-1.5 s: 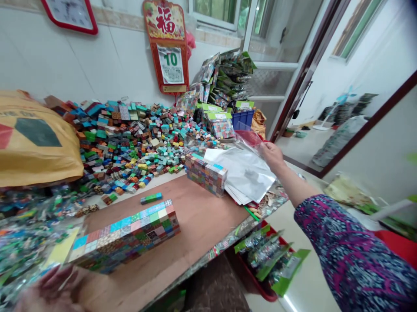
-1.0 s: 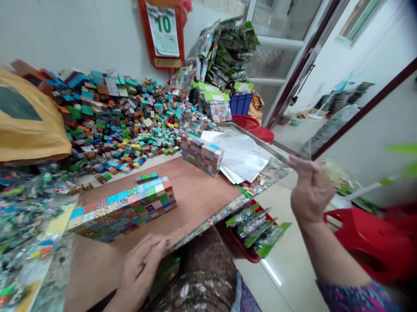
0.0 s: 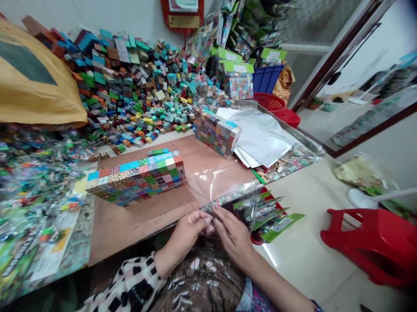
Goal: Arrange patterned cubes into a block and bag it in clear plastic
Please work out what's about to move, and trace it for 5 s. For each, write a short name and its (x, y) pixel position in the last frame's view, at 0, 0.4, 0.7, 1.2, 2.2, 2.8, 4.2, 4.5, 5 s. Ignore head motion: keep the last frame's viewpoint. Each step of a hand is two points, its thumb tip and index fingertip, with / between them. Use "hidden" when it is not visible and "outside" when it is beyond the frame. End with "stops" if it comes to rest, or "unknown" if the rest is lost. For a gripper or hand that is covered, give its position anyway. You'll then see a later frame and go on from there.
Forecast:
clear plastic bag: (222, 192) (221, 193) (219, 193) (222, 194) (233, 197) (256, 214) (224, 196) stops
left hand: (214, 217)/(212, 222) (212, 218)/(210, 223) (206, 213)/(203, 217) (205, 210)/(202, 212) (212, 222)/(207, 224) (218, 214)/(221, 213) (209, 211)/(207, 215) (208, 211)/(208, 220) (209, 215)/(211, 222)
right hand: (218, 224)/(211, 210) (219, 225)/(212, 213) (232, 219)/(225, 210) (245, 209)/(251, 201) (277, 194)/(274, 195) (310, 217)/(294, 212) (210, 218)/(204, 211) (210, 217)/(204, 220) (215, 217)/(206, 223)

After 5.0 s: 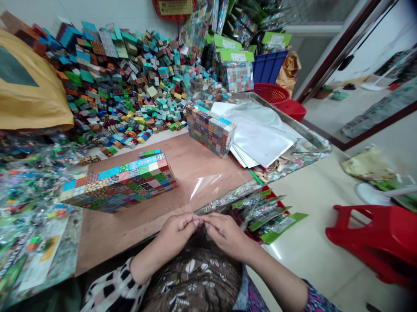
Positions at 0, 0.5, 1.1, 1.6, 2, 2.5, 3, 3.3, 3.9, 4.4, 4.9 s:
left hand: (199, 222)/(203, 229) (196, 229)/(197, 239) (198, 231)/(198, 242) (198, 224)/(200, 234) (198, 223)/(201, 231) (202, 224)/(205, 231) (195, 216)/(193, 229) (195, 218)/(196, 227) (192, 210)/(191, 216) stops
right hand: (206, 224)/(196, 231) (204, 231)/(203, 237) (206, 232)/(206, 242) (201, 238)/(196, 227) (199, 235)/(197, 229) (205, 230)/(196, 228) (204, 231)/(197, 233) (204, 231)/(199, 233) (202, 233)/(199, 235) (202, 237)/(200, 241) (202, 238)/(201, 244)

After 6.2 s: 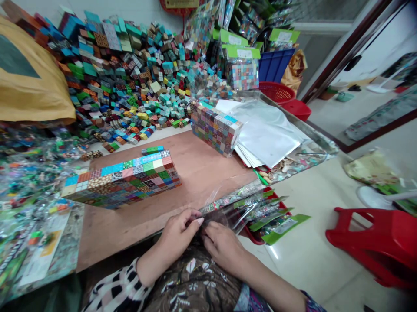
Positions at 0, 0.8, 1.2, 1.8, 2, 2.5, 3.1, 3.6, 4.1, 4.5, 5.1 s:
clear plastic bag: (225, 208) (225, 207) (225, 206) (224, 205) (224, 206) (224, 205) (224, 207) (218, 206) (214, 199) (207, 195) (205, 195)
left hand: (200, 220)/(202, 219) (201, 221)/(203, 220) (200, 221)/(202, 220) (199, 222)/(202, 222) (199, 222)/(202, 223) (198, 221)/(202, 223) (200, 226)/(204, 227) (200, 228)/(208, 230) (198, 226)/(200, 236) (186, 213)/(188, 220) (166, 208)/(167, 216)
right hand: (207, 237)/(203, 241) (206, 239)/(202, 242) (205, 238)/(202, 241) (205, 238)/(202, 242) (205, 238)/(202, 241) (204, 237)/(200, 240) (206, 235)/(202, 240) (208, 244)/(200, 245) (203, 239)/(199, 242) (204, 241)/(198, 239) (230, 213)/(237, 205)

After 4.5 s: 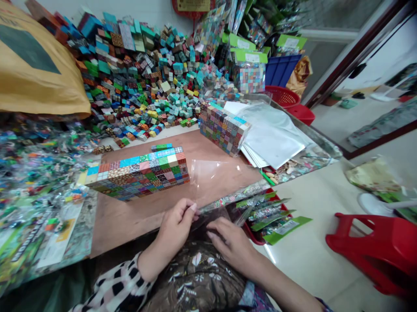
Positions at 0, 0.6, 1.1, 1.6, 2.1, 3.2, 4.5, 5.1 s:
clear plastic bag: (215, 191) (212, 191) (216, 207) (217, 201) (218, 199) (217, 205) (219, 203) (225, 207)
left hand: (195, 206)/(196, 214) (177, 201)/(176, 209) (180, 201)/(180, 208) (186, 205)/(181, 215) (185, 204)/(185, 209) (187, 207)/(181, 211) (202, 217)/(202, 220) (207, 223)/(212, 230)
right hand: (211, 234)/(205, 232) (235, 210)/(242, 203) (249, 211)/(250, 221) (244, 216)/(247, 222) (244, 215)/(247, 221) (247, 214)/(248, 216) (210, 220)/(205, 218) (216, 224)/(209, 224)

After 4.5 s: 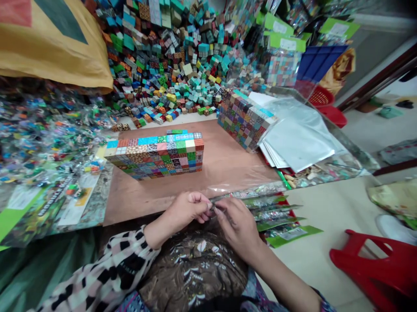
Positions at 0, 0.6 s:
left hand: (211, 206)/(211, 209) (216, 213)/(220, 221)

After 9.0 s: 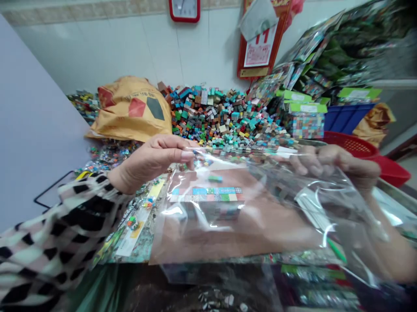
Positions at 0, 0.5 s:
clear plastic bag: (261, 212) (251, 202)
left hand: (190, 154)/(190, 154) (202, 145)/(198, 149)
right hand: (328, 151)/(334, 176) (277, 152)/(279, 169)

